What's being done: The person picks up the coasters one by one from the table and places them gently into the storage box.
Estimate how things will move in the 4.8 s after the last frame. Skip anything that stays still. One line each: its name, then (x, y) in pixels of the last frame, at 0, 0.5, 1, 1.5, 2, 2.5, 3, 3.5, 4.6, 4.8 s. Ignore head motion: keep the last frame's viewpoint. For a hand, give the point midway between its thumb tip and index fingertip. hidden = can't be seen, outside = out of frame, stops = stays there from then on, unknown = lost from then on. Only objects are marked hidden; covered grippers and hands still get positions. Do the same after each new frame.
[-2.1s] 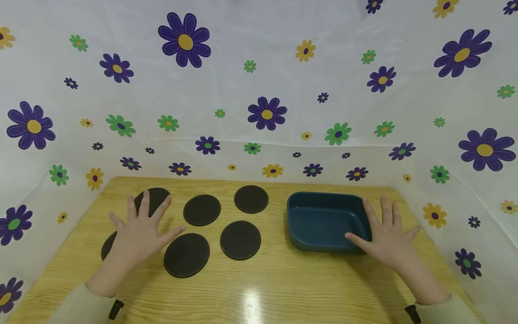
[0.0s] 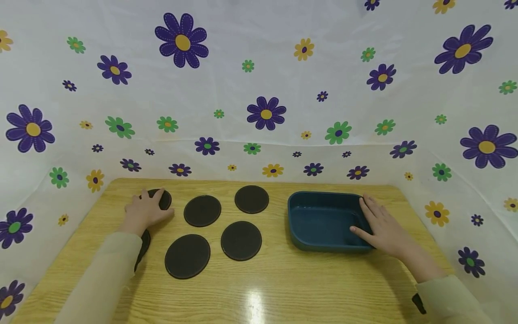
round black coaster: (154, 202) (156, 204) (160, 201) (181, 194) (208, 190) (240, 193) (272, 198) (301, 208) (312, 228) (311, 228)
left hand: (172, 198) (172, 198) (177, 197) (194, 191) (221, 189) (253, 193) (283, 199) (312, 209) (326, 218) (321, 215)

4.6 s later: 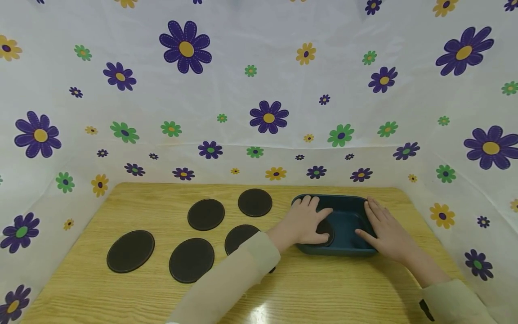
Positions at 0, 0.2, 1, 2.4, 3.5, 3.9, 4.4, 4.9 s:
round black coaster: (206, 214) (206, 214) (206, 214) (206, 214) (206, 214) (207, 214) (219, 207) (243, 202)
left hand: (329, 220) (325, 218) (286, 208) (226, 206) (223, 209) (224, 210) (235, 206) (257, 204)

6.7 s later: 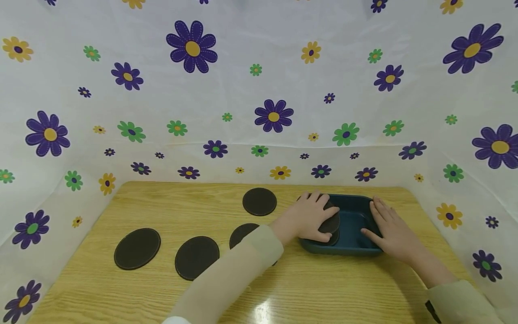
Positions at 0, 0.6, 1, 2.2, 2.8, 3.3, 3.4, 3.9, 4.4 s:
left hand: (333, 220) (337, 222) (331, 219) (286, 198) (275, 200) (274, 201) (274, 201) (272, 202) (278, 197)

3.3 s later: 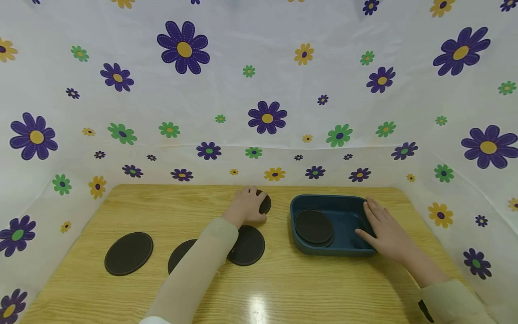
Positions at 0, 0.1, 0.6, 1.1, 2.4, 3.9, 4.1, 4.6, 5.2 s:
round black coaster: (255, 203) (255, 203) (254, 204) (261, 198) (309, 207) (321, 230) stops
left hand: (268, 202) (269, 203) (267, 203) (272, 199) (318, 210) (330, 221) (327, 221) (315, 220) (296, 222)

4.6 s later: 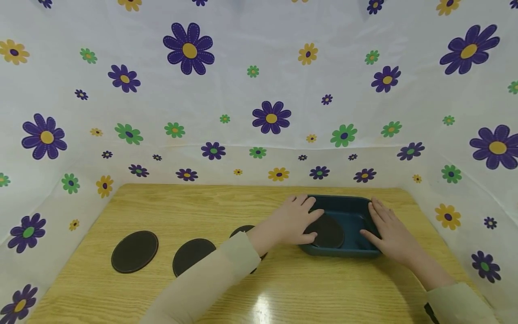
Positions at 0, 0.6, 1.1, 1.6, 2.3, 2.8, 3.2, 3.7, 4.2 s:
round black coaster: (248, 245) (248, 245) (248, 245) (248, 245) (249, 245) (250, 244) (256, 232) (272, 220) (296, 214)
left hand: (319, 221) (299, 222) (281, 229) (269, 244) (268, 247) (268, 246) (274, 234) (289, 222) (310, 216)

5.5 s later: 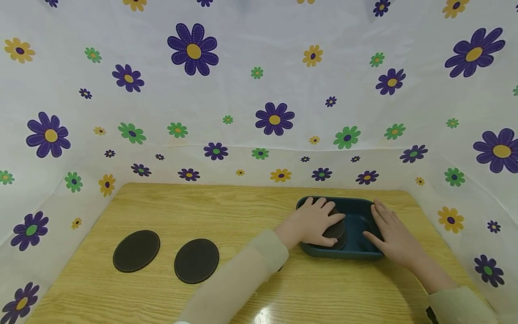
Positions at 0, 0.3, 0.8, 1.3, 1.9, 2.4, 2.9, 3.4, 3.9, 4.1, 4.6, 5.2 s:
left hand: (339, 226) (338, 225) (333, 224) (322, 230) (297, 240) (272, 247) (255, 259) (233, 265) (221, 266) (219, 266) (216, 264) (221, 263)

